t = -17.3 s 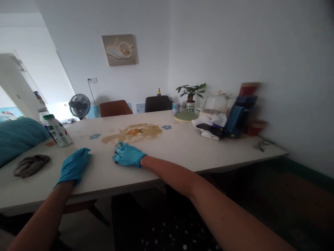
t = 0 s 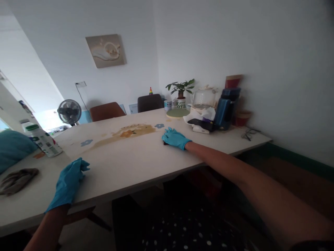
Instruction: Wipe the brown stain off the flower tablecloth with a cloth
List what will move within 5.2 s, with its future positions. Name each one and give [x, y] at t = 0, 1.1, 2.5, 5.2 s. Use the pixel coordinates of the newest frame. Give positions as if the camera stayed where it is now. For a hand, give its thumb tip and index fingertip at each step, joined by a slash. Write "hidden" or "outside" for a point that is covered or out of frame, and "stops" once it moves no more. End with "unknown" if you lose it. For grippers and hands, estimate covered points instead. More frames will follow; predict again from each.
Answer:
dark wiping cloth: hidden [112, 164] [117, 162] [100, 169]

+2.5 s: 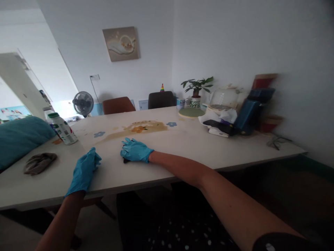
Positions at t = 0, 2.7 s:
dark wiping cloth: [127, 157] [111, 162]
right hand: [123, 157]/[126, 157] [105, 160]/[108, 160]

